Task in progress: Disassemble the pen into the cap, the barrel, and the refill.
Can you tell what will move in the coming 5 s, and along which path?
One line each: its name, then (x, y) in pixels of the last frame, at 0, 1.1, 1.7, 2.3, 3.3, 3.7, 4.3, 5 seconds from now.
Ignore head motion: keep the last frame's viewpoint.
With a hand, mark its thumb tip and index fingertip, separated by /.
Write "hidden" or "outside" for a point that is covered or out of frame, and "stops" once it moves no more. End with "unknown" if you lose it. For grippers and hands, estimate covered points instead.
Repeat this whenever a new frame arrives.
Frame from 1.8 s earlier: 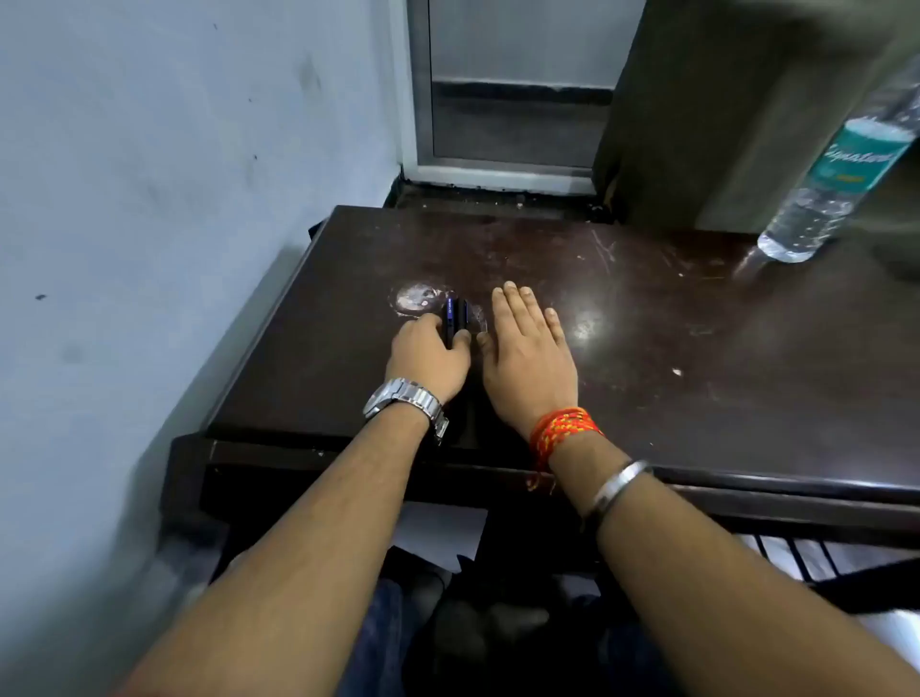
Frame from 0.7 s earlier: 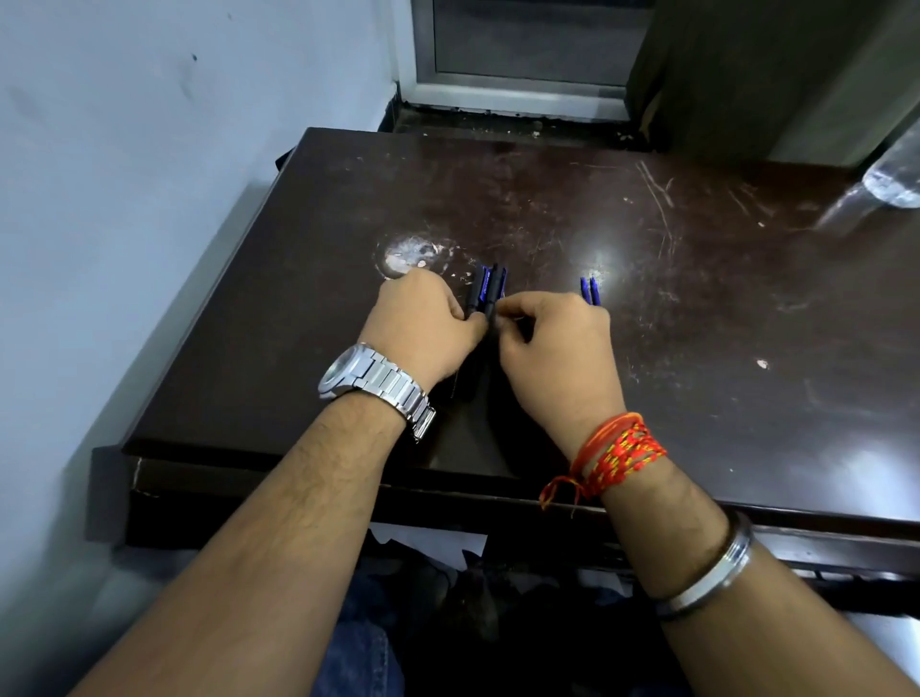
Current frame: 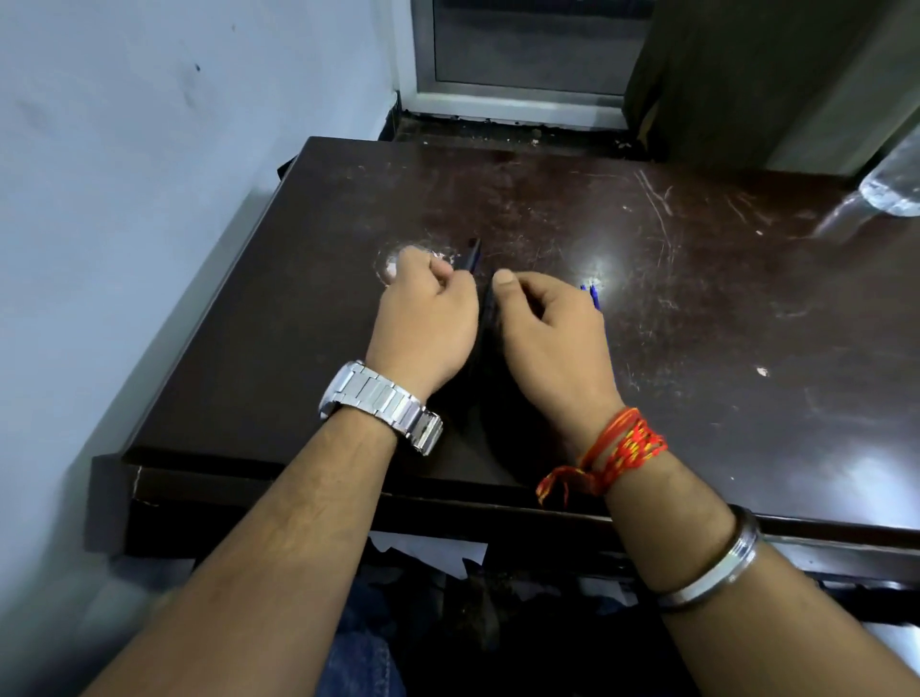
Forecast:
black pen barrel: (466, 279) (424, 306) (457, 276) (500, 250) (499, 268) (497, 277) (520, 312) (482, 295)
black pen cap with blue clip: (473, 256) (410, 282) (369, 287) stops
black and blue pen tip section: hidden hidden (473, 260) (519, 245) (515, 237) (515, 237) (585, 214) (516, 259)
thin blue ink refill: hidden hidden hidden hidden hidden hidden (546, 279) (483, 263)
left hand: (461, 277)/(461, 276) (433, 305)/(421, 319) (468, 290)/(463, 284) (504, 279)/(506, 292) (503, 277)/(498, 288) (504, 275)/(499, 286) (528, 304)/(522, 325) (506, 270)/(500, 307)
right hand: (496, 273)/(481, 299) (514, 295)/(500, 282) (487, 277)/(472, 295) (515, 242)/(488, 254) (512, 249)/(516, 233) (512, 241)/(520, 228) (582, 220)/(597, 208) (512, 281)/(526, 266)

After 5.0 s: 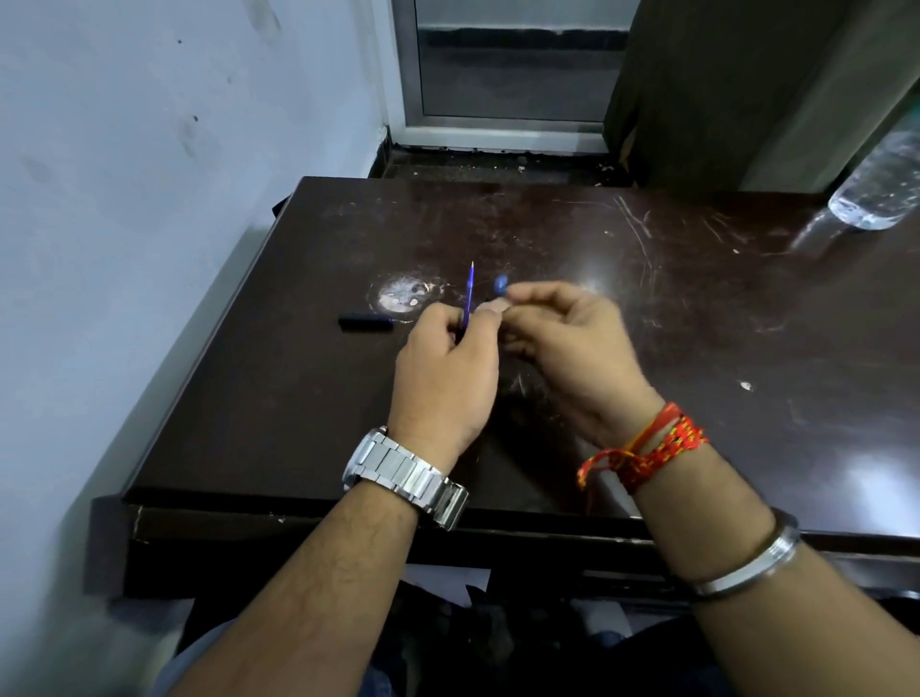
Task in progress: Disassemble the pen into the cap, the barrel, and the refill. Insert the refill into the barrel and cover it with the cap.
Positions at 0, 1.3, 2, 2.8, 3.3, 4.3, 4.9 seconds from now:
black pen barrel: (461, 333) (481, 345) (414, 335) (397, 347) (411, 348) (456, 324) (509, 340)
black and blue pen tip section: (500, 289) (408, 339) (427, 333) (456, 342) stops
thin blue ink refill: (469, 295) (496, 301) (443, 319) (426, 364) (432, 322) stops
blue ink refill: (579, 322) (579, 322) (579, 322) (579, 322) (579, 322) (579, 322) (610, 362)
black pen barrel: (470, 381) (470, 381) (470, 381) (467, 382) (467, 368) (484, 393) (484, 393)
left hand: (490, 301)/(487, 335) (502, 332)/(480, 326) (432, 337)/(423, 356) (424, 351)/(399, 369) (432, 355)/(412, 370) (467, 330)/(485, 316) (522, 352)/(516, 338)
right hand: (498, 310)/(511, 295) (478, 303)/(471, 325) (526, 286)/(522, 312) (462, 363)/(485, 359) (462, 370)/(472, 350) (595, 352)/(604, 358) (601, 338)/(624, 347)

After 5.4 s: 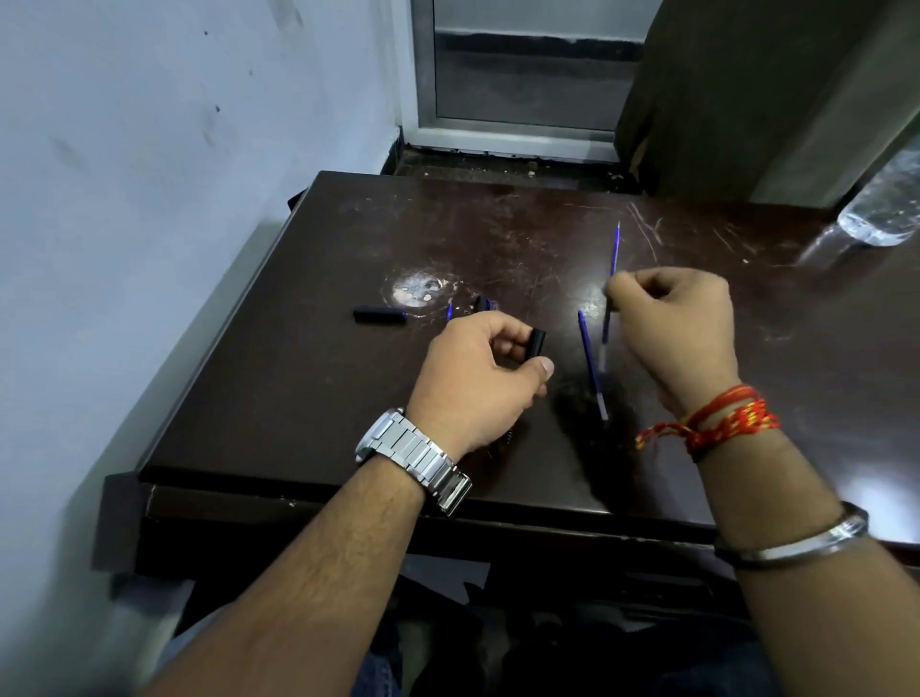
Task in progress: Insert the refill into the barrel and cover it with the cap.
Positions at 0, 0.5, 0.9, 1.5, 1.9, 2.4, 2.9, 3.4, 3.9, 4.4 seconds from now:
black pen barrel: (535, 345) (544, 349) (514, 321) (421, 319) (447, 331) (456, 328) (492, 328) (510, 339) stops
black and blue pen tip section: (470, 338) (470, 338) (470, 338) (470, 338) (470, 338) (471, 327) (549, 299) (575, 267) (539, 293) (542, 295)
blue ink refill: (611, 292) (590, 253) (523, 278) (434, 283) (465, 299) (474, 296) (514, 287) (535, 308) (527, 319) hidden
left hand: (544, 361)/(540, 347) (559, 367)/(550, 350) (532, 332)/(524, 323) (445, 328)/(441, 340) (458, 341)/(446, 355) (471, 332)/(445, 353) (529, 327)/(506, 354) (529, 330)/(522, 362) (533, 325)/(518, 366) (525, 324)/(521, 349)
right hand: (609, 282)/(607, 311) (589, 245)/(586, 251) (539, 275)/(563, 317) (512, 313)/(529, 337) (505, 323)/(520, 343) (511, 323)/(524, 343) (541, 282)/(529, 305) (578, 249)/(562, 263) (537, 278)/(524, 298) (530, 288)/(539, 300)

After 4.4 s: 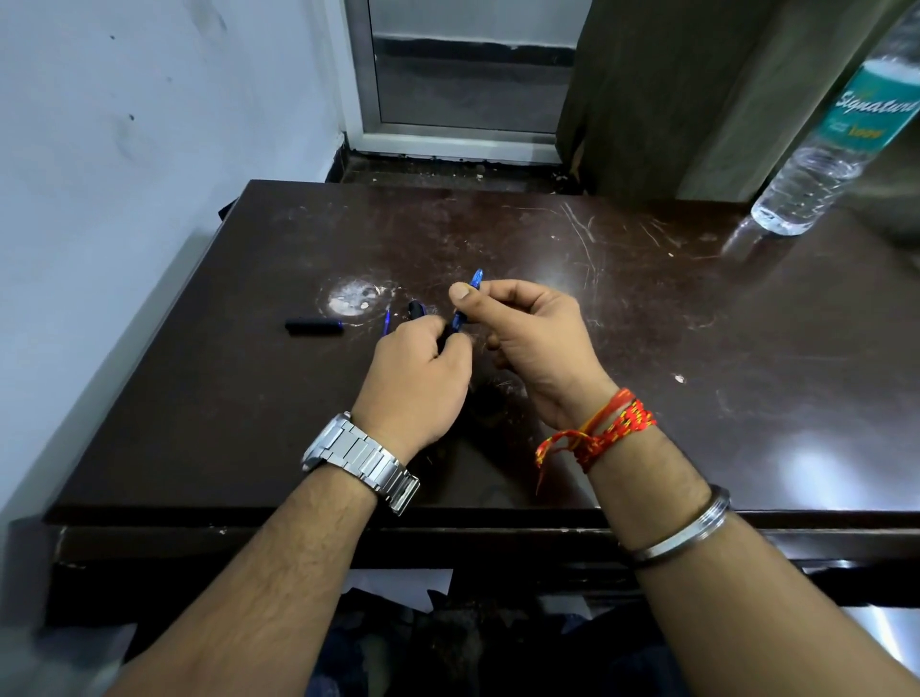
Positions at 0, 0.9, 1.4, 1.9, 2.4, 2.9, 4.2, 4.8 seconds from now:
black pen barrel: (446, 338) (448, 337) (448, 335) (452, 336) (451, 335) (456, 338) (314, 316) (445, 346)
black pen cap with blue clip: (313, 328) (313, 328) (313, 328) (313, 328) (313, 328) (313, 328) (330, 329) (507, 281)
black and blue pen tip section: (467, 297) (472, 295) (472, 294) (477, 291) (474, 290) (480, 295) (329, 292) (469, 307)
left hand: (456, 327)/(456, 352) (467, 323)/(472, 351) (466, 325)/(469, 349) (471, 323)/(478, 342) (467, 322)/(470, 345) (472, 326)/(482, 344) (316, 331)/(327, 323) (467, 333)/(471, 353)
right hand: (456, 292)/(465, 302) (452, 293)/(482, 285) (451, 299)/(460, 283) (456, 292)/(461, 290) (449, 294)/(464, 287) (458, 284)/(475, 289) (460, 307)/(476, 297) (513, 257)/(522, 270)

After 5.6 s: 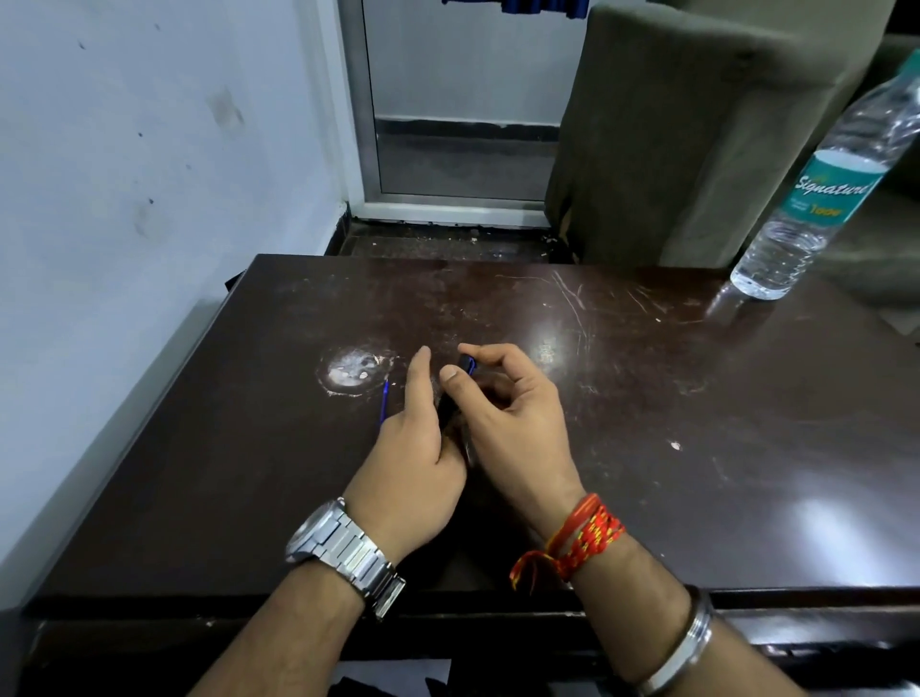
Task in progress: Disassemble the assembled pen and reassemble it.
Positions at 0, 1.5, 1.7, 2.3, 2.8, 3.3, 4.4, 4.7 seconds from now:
black pen barrel: (446, 410) (612, 320) (597, 332) (543, 416) (543, 435) (539, 447) (539, 433) hidden
black pen cap with blue clip: (463, 374) (599, 300) (582, 321) (534, 394) (524, 394) (531, 385) stops
blue ink refill: hidden (577, 327) (570, 325) (524, 408) (514, 408) (521, 405) (521, 405) hidden
black pen barrel: (429, 436) (429, 436) (429, 436) (429, 436) (429, 436) (427, 435) (443, 387) (440, 383)
black pen cap with blue clip: (415, 388) (415, 388) (415, 388) (415, 388) (415, 388) (417, 392) (439, 335) (453, 336)
left hand: (445, 431)/(424, 335) (453, 414)/(426, 434) (451, 410)/(429, 428) (460, 427)/(444, 445) (451, 431)/(427, 451) (449, 437)/(424, 451) (449, 396)/(474, 390) (454, 369)/(477, 368)
right hand: (447, 369)/(453, 351) (602, 321)/(612, 323) (595, 334)/(611, 330) (525, 401)/(547, 427) (515, 417)/(548, 421) (510, 393)/(548, 416) (427, 365)/(401, 376) (444, 351)/(415, 366)

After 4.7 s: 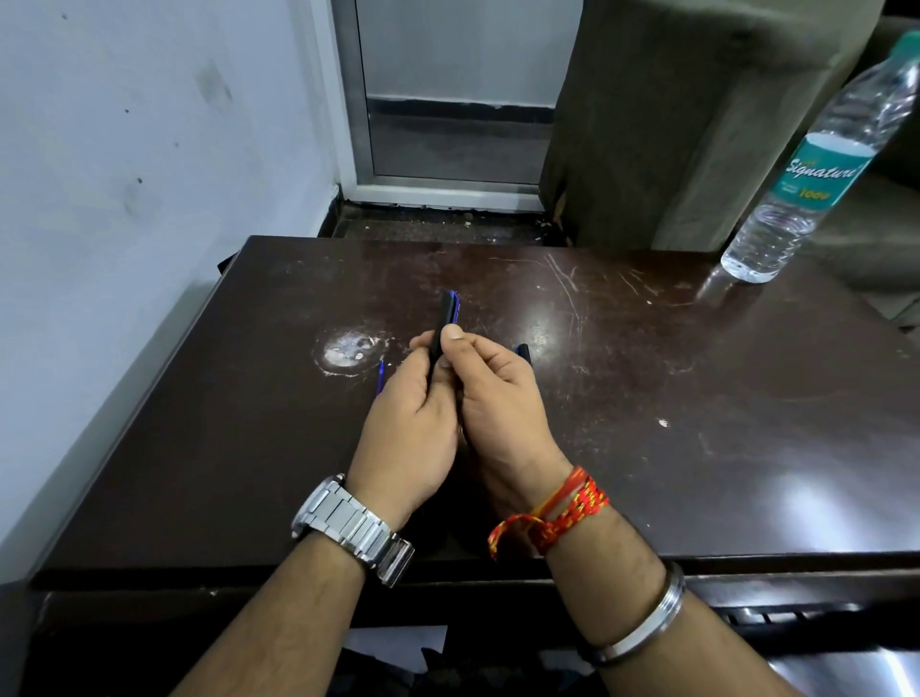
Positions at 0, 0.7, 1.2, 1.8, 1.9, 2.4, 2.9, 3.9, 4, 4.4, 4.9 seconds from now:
black pen barrel: (436, 359) (387, 372) (423, 396) (440, 404) (439, 390) (445, 390) (445, 396) (464, 412) (458, 412) (414, 408) (419, 407)
black pen cap with blue clip: (448, 315) (440, 365) hidden hidden hidden hidden hidden hidden (444, 398) stops
black and blue pen tip section: hidden (391, 341) (428, 349) (447, 338) (445, 337) (449, 341) (452, 341) (516, 308) (535, 299) (464, 368) (453, 381)
thin blue ink refill: hidden hidden hidden hidden hidden hidden hidden (483, 373) (471, 382) (416, 367) (422, 371)
left hand: (449, 348)/(472, 347) (409, 376)/(428, 388) (436, 391)/(434, 401) (447, 386)/(451, 396) (449, 384)/(452, 387) (457, 386)/(459, 385) (459, 388)/(462, 389) (479, 423)/(478, 407) (471, 420)/(484, 385) (428, 396)/(425, 381) (432, 400)/(429, 381)
right hand: (439, 330)/(411, 345) (439, 369)/(458, 399) (437, 342)/(448, 382) (429, 343)/(450, 332) (445, 342)/(455, 322) (458, 339)/(455, 326) (454, 334)/(455, 326) (511, 308)/(521, 292) (528, 301)/(540, 286) (463, 374)/(468, 364) (466, 367)/(464, 381)

